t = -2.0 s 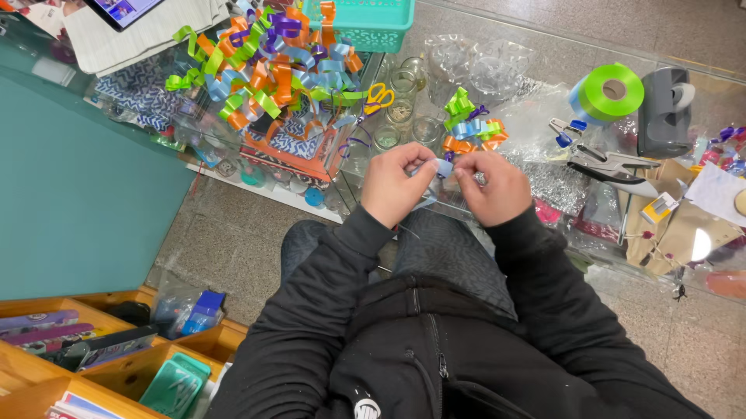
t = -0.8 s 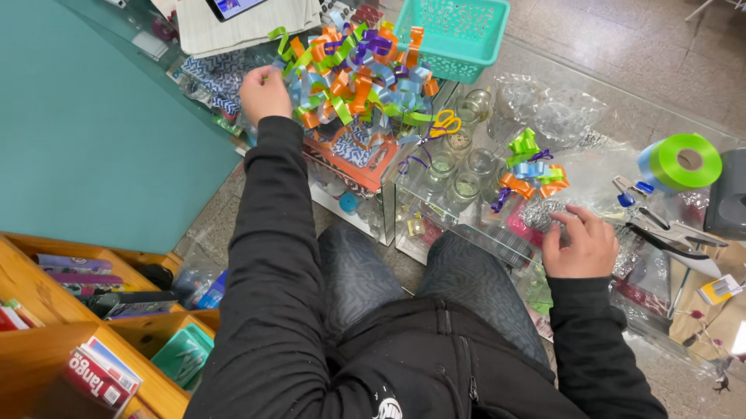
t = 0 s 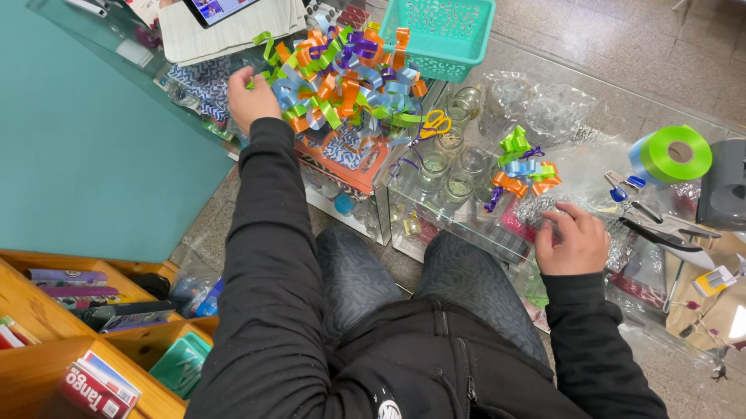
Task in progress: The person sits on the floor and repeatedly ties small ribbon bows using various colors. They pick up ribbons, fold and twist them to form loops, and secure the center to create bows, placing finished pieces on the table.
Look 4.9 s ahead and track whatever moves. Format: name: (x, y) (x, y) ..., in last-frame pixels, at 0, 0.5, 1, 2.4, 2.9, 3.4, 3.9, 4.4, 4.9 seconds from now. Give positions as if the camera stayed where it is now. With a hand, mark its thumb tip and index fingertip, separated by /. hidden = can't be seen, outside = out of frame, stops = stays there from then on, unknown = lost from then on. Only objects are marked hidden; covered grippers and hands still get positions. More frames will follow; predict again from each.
light blue ribbon strip: (522, 168) (522, 168) (532, 171) (496, 199) (492, 199) (498, 201) (494, 192) (503, 204) (509, 203)
left hand: (255, 78)/(253, 70) (377, 101)/(374, 79) (522, 189)/(534, 164) (493, 197)/(498, 192) (487, 191)/(492, 187) (486, 204)/(490, 199) (478, 192)/(484, 185) (492, 201)/(499, 193) (493, 207)/(497, 195)
right hand: (550, 226)/(545, 216) (551, 226)/(544, 216) (544, 224)/(540, 217) (504, 205)/(507, 199) (499, 207)/(500, 204) (522, 200)/(523, 198) (539, 198)/(541, 197) (492, 204)/(503, 199) (500, 202)/(507, 202)

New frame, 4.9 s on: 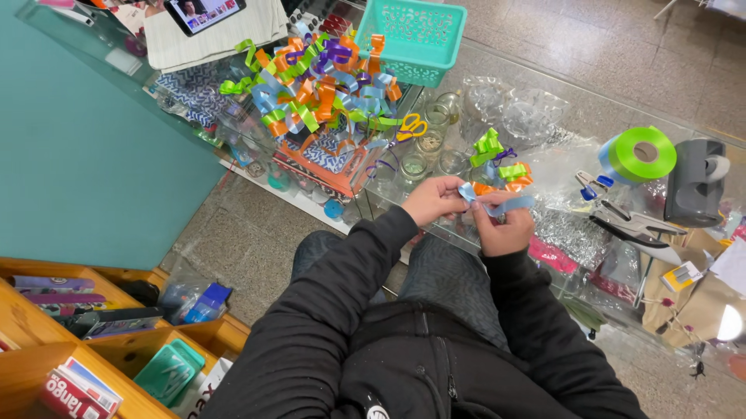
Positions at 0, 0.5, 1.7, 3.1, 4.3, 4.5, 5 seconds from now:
light blue ribbon strip: (484, 201) (488, 198) (475, 183) (502, 182) (476, 183) (461, 211) (467, 178)
left hand: (469, 205)/(473, 194) (468, 206)/(470, 191) (440, 171)/(442, 166) (474, 194)/(472, 191) (467, 169)/(467, 165) (466, 167)/(465, 165) (461, 174)/(464, 171)
right hand: (474, 200)/(480, 200) (477, 194)/(485, 195) (480, 193)/(492, 193) (493, 196)/(488, 208) (481, 192)/(486, 191) (479, 175)/(486, 168) (480, 173)/(478, 173)

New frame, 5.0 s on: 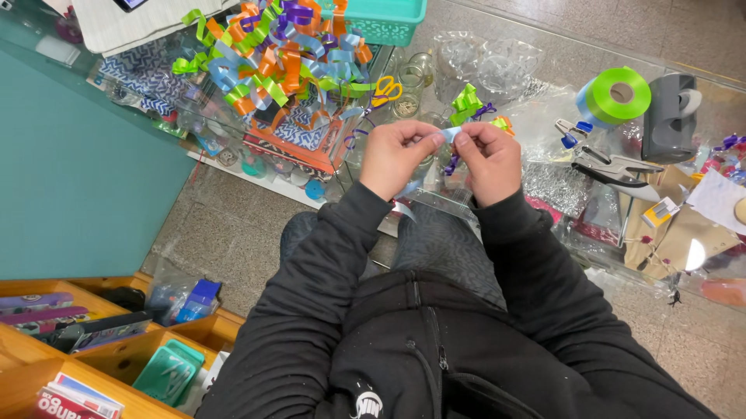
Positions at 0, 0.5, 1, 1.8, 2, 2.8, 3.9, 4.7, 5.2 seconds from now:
light blue ribbon strip: (445, 139) (418, 185) (429, 194) (445, 199) (450, 203) (400, 89) hidden hidden hidden
orange ribbon strip: (464, 151) (464, 151) (464, 151) (464, 151) (464, 151) (464, 151) (464, 151) (475, 160) (484, 164)
left hand: (439, 135)/(442, 132) (450, 150)/(453, 144) (463, 155)/(466, 155) (467, 159)/(470, 157) (474, 167)/(477, 164) (394, 80)/(395, 76) outside (468, 167)/(467, 157) (478, 171)/(474, 163)
right hand: (459, 133)/(456, 133) (464, 146)/(458, 148) (473, 149)/(471, 151) (480, 157)/(484, 159) (482, 167)/(484, 168) (545, 178)/(542, 179) (536, 182)/(532, 181) (481, 171)/(490, 158) (489, 164)/(491, 163)

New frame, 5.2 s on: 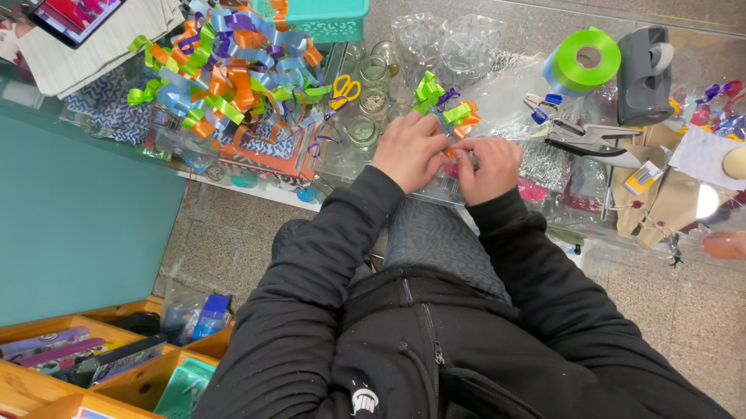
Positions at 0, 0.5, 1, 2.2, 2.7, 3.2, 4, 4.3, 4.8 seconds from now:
orange ribbon strip: (451, 151) (456, 149) (449, 145) (457, 147) (438, 139) (439, 127) (451, 155) (441, 155) (480, 143)
left hand: (445, 159)/(440, 152) (445, 154)/(451, 154) (448, 157)/(455, 153) (439, 155)/(440, 152) (426, 136)/(421, 138) (431, 136)/(435, 132) (439, 138)/(442, 134) (434, 134)/(436, 126) (445, 158)/(458, 145)
right hand: (456, 150)/(458, 149) (452, 154)/(457, 147) (457, 154)/(455, 139) (494, 141)/(494, 142) (460, 156)/(462, 157) (466, 157)/(458, 167) (450, 160)/(458, 161) (439, 167)/(448, 170) (455, 152)/(465, 142)

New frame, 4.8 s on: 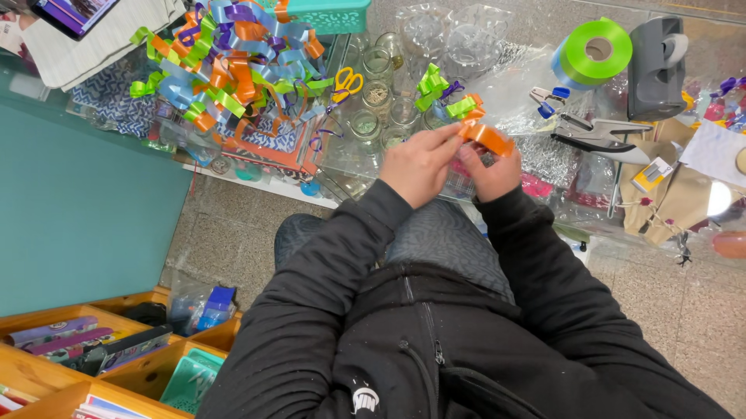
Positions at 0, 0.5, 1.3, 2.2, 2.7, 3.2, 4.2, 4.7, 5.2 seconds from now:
orange ribbon strip: (486, 137) (487, 149) (503, 156) (480, 135) (475, 131) (476, 130) (422, 154) (415, 160) (395, 143)
left hand: (450, 153)/(463, 140) (454, 158)/(465, 139) (463, 159)/(476, 143) (454, 145)/(457, 138) (452, 152)/(451, 149) (454, 150)/(455, 147) (415, 124)/(419, 118) (418, 135)/(421, 129) (408, 140)/(411, 136)
right hand: (460, 147)/(471, 136) (463, 144)/(469, 129) (485, 136)/(472, 127) (467, 141)/(467, 157) (465, 146)/(468, 153) (470, 143)/(470, 148) (444, 122)/(441, 116) (428, 129)/(428, 123) (423, 133)/(424, 129)

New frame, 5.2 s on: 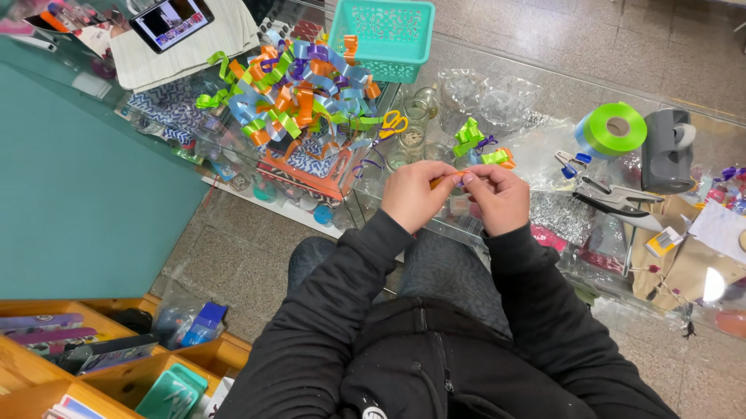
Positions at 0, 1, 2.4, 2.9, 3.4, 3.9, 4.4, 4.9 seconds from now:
orange ribbon strip: (441, 180) (442, 192) (439, 193) (429, 179) (250, 55) (271, 65) (275, 63) (274, 59)
left hand: (456, 178)/(457, 176) (455, 177)/(460, 176) (454, 185)/(454, 185) (434, 168)/(432, 166) (236, 45)/(246, 63) (253, 51)/(231, 38) (260, 57)/(267, 47) (279, 51)/(283, 45)
right hand: (467, 175)/(467, 172) (472, 176)/(470, 175) (465, 185)/(465, 185) (458, 184)/(461, 185) (469, 195)/(470, 194) stops

